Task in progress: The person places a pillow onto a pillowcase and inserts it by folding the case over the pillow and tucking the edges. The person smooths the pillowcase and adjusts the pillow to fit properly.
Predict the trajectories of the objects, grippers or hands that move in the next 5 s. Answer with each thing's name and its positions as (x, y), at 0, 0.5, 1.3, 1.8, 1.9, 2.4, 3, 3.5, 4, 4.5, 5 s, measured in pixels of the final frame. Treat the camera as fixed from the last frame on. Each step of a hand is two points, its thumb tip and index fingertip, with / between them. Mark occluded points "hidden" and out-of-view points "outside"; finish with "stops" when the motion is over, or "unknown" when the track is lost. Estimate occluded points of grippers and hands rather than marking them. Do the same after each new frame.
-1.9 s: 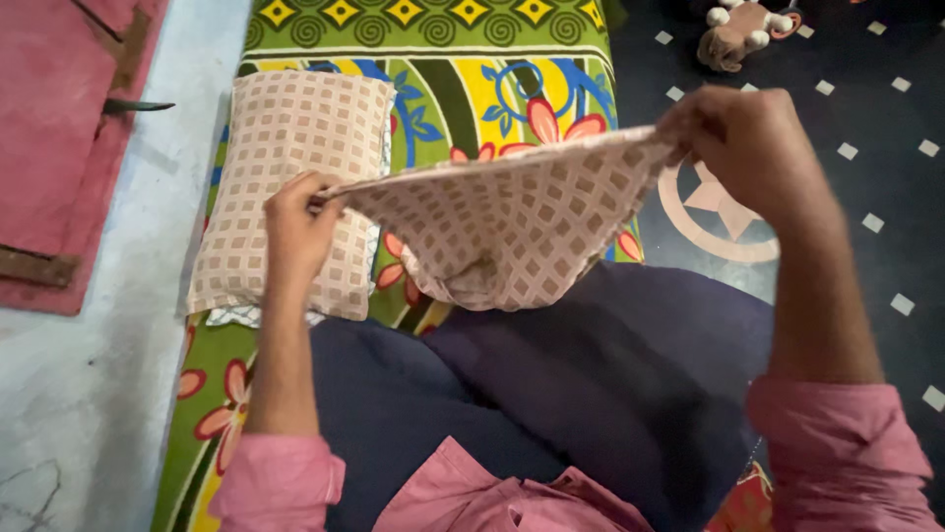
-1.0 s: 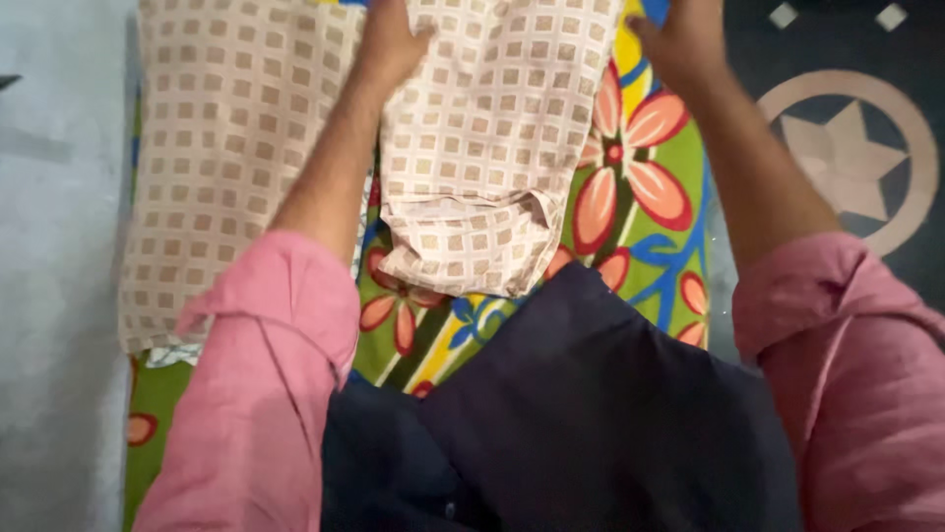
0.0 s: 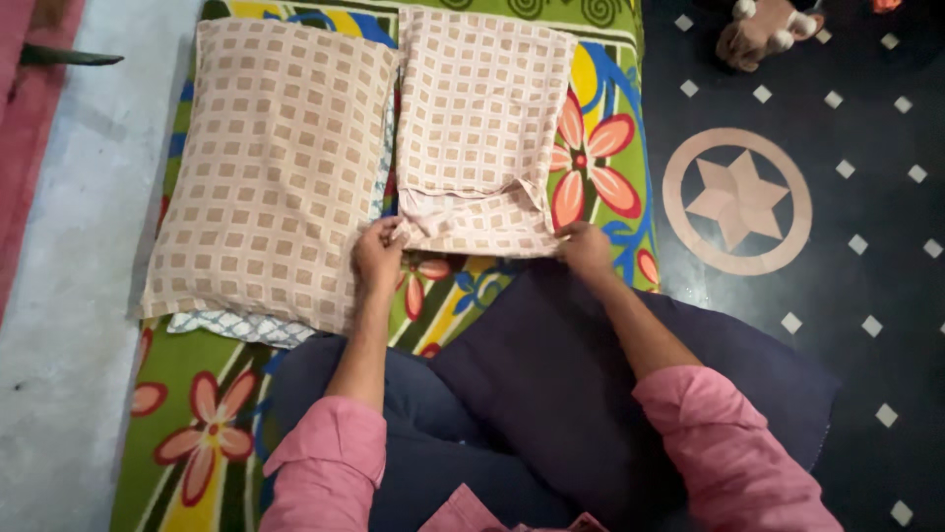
dark navy pillow: (598, 384) (598, 384) (598, 384) (598, 384) (598, 384) (603, 382) (649, 381) (621, 360) (520, 337) (519, 338) (525, 329)
left hand: (407, 237)/(401, 219) (410, 236)/(402, 225) (386, 241)/(381, 240) (404, 238)/(380, 226) (411, 238)/(388, 224) (510, 304)/(488, 304) (510, 305)/(507, 281) (494, 258)/(480, 228) (440, 246)/(406, 224) (425, 236)/(405, 226) (464, 276)/(411, 231)
right hand: (562, 248)/(556, 235) (594, 239)/(600, 243) (578, 255)/(576, 248) (583, 236)/(612, 239) (578, 243)/(610, 250) (585, 272)/(618, 270) (685, 278)/(723, 264) (653, 232)/(694, 216) (559, 261)/(582, 241) (569, 277)/(591, 266) (564, 293)/(605, 274)

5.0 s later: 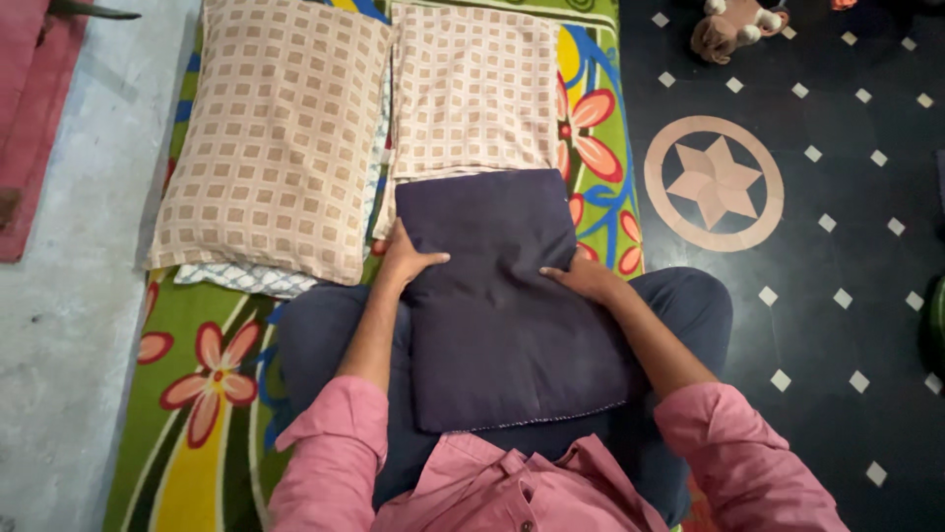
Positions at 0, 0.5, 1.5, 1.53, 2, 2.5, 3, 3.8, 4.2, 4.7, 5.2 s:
dark navy pillow: (505, 303) (490, 292) (430, 260) (391, 249) (339, 258) (317, 269) (336, 250) (520, 291) (517, 294) (486, 318) (482, 323)
left hand: (448, 257)/(396, 214) (436, 234)/(399, 187) (407, 219)/(401, 196) (404, 220)/(397, 197) (383, 224)/(369, 201) (373, 219)/(355, 196) (369, 226)/(356, 202) (480, 287)/(461, 249) (445, 277)/(412, 241) (406, 295)/(388, 264) (413, 294)/(398, 265)
right hand: (543, 271)/(583, 254) (540, 270)/(576, 238) (495, 203)/(449, 152) (482, 205)/(425, 158) (392, 439)/(348, 374) (401, 410)/(373, 358) (498, 261)/(480, 241) (564, 267)/(561, 257) (569, 271)/(572, 250) (546, 309)/(556, 290) (545, 252)/(556, 242)

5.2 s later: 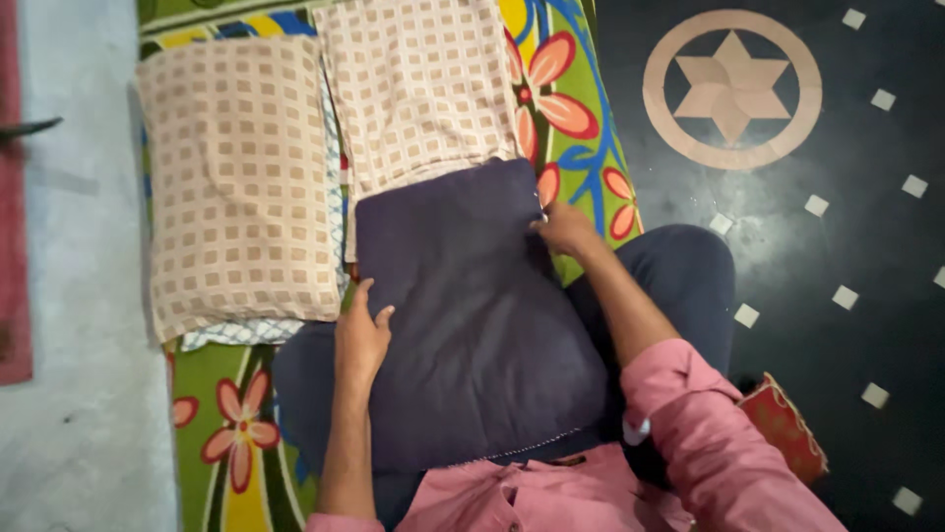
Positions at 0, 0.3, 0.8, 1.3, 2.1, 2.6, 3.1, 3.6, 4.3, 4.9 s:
beige checkered pillowcase: (424, 96) (424, 96) (424, 96) (426, 1) outside outside outside outside outside (282, 39)
dark navy pillow: (470, 318) (464, 308) (475, 306) (484, 324) (484, 306) (487, 299) (487, 300) (492, 298) (488, 306) (467, 315)
left hand: (389, 305)/(368, 277) (399, 295)/(367, 270) (466, 231)/(454, 204) (449, 180)/(448, 168) (447, 163)/(442, 159) (429, 147)/(427, 146) (439, 149)/(434, 145) (450, 154)/(445, 150) (456, 197)/(438, 188) (351, 213)/(353, 197)
right hand: (533, 220)/(546, 204) (521, 227)/(544, 208) (515, 204)/(537, 188) (506, 203)/(540, 181) (492, 207)/(527, 181) (472, 198)/(477, 164) (464, 192)/(466, 161) (473, 185)/(482, 158) (491, 171)/(510, 171) (465, 193)/(473, 190)

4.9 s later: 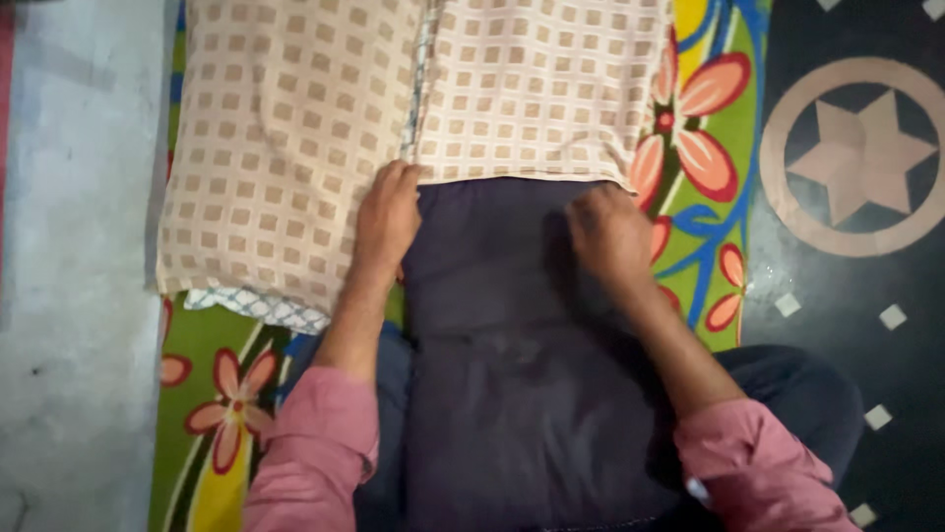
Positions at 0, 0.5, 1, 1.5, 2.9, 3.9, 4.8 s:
beige checkered pillowcase: (539, 86) (519, 90) (530, 92) (532, 97) (530, 93) (542, 84) (548, 92)
dark navy pillow: (532, 362) (545, 348) (538, 361) (537, 355) (528, 354) (534, 345) (532, 345)
left hand: (416, 192)/(423, 172) (395, 185)/(402, 172) (414, 185)/(421, 181) (403, 193)/(412, 179) (427, 175)/(427, 174) (433, 198)/(434, 189) (411, 213)/(408, 216)
right hand: (568, 212)/(579, 211) (409, 268)/(448, 236) (446, 254)/(468, 242) (447, 246)/(469, 247) (457, 224)/(464, 198) (624, 193)/(627, 174) (651, 229)/(651, 229)

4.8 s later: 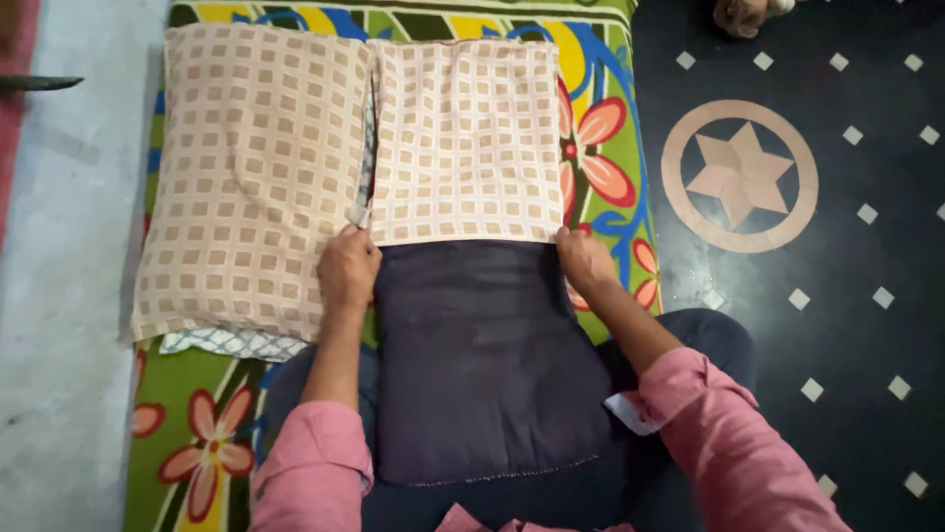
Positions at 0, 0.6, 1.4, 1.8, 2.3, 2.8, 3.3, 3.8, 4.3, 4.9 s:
beige checkered pillowcase: (467, 143) (466, 147) (479, 134) (482, 134) (482, 130) (503, 129) (504, 115) (487, 125) (513, 117) (511, 129)
dark navy pillow: (484, 347) (488, 350) (502, 316) (497, 319) (507, 328) (539, 333) (543, 319) (532, 320) (540, 317) (530, 310)
left hand: (368, 244)/(366, 247) (369, 255)/(364, 231) (388, 268)/(386, 261) (392, 264)/(385, 260) (564, 215)/(564, 195) (574, 191)/(571, 189) (565, 168)/(561, 164) (524, 202)/(523, 200) (560, 192)/(559, 189) (547, 194)/(543, 188)
right hand: (568, 242)/(569, 243) (548, 264)/(570, 268) (561, 258)/(563, 248) (553, 248)/(579, 243) (557, 234)/(578, 237) (560, 225)/(571, 219) (530, 236)/(550, 199) (531, 240)/(527, 197) (548, 200)/(550, 178) (577, 199)/(576, 196)

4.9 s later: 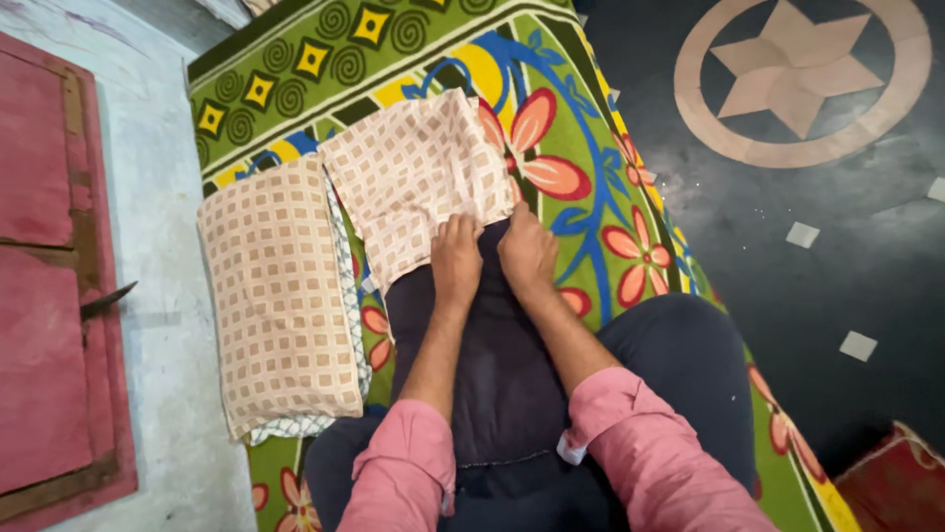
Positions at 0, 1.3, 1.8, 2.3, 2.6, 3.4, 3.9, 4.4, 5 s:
beige checkered pillowcase: (419, 180) (414, 191) (420, 186) (429, 179) (422, 186) (392, 186) (400, 187) (396, 182) (387, 183)
dark navy pillow: (495, 347) (478, 359) (479, 354) (487, 349) (479, 348) (482, 355) (482, 356) (482, 358) (472, 371)
left hand: (478, 228)/(473, 222) (376, 295)/(371, 293) (379, 304)/(373, 306) (379, 286)/(388, 281) (363, 299)/(370, 289) (497, 239)/(488, 219) (494, 247)/(493, 244) (473, 247)/(471, 244) (479, 213)/(479, 208)
right hand: (517, 219)/(518, 214) (537, 236)/(537, 232) (544, 248)/(549, 241) (525, 231)/(563, 203) (527, 220)/(553, 200) (529, 221)/(534, 216) (536, 226)/(537, 225) (486, 271)/(520, 258) (460, 291)/(483, 219)

